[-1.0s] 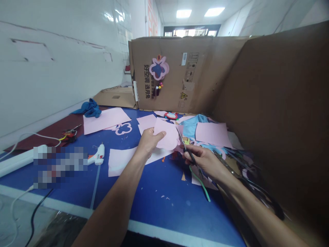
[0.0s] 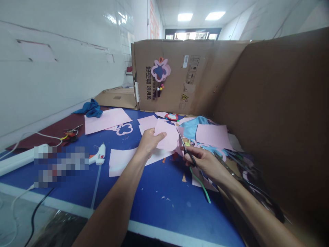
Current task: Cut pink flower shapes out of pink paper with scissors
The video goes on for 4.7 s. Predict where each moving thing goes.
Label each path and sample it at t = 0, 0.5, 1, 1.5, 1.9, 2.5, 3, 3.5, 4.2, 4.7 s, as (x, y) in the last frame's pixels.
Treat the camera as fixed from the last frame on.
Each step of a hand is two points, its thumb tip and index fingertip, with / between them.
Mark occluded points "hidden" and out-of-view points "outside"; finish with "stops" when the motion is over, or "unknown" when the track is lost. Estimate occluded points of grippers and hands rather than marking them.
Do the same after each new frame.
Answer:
left hand: (168, 134)/(167, 133) (168, 134)/(167, 134) (166, 133)/(165, 132) (167, 134)/(167, 133) (167, 133)/(166, 133) (166, 135)/(165, 134) (166, 133)/(167, 132) (171, 133)/(166, 125) (169, 133)/(165, 126) (167, 132)/(163, 124)

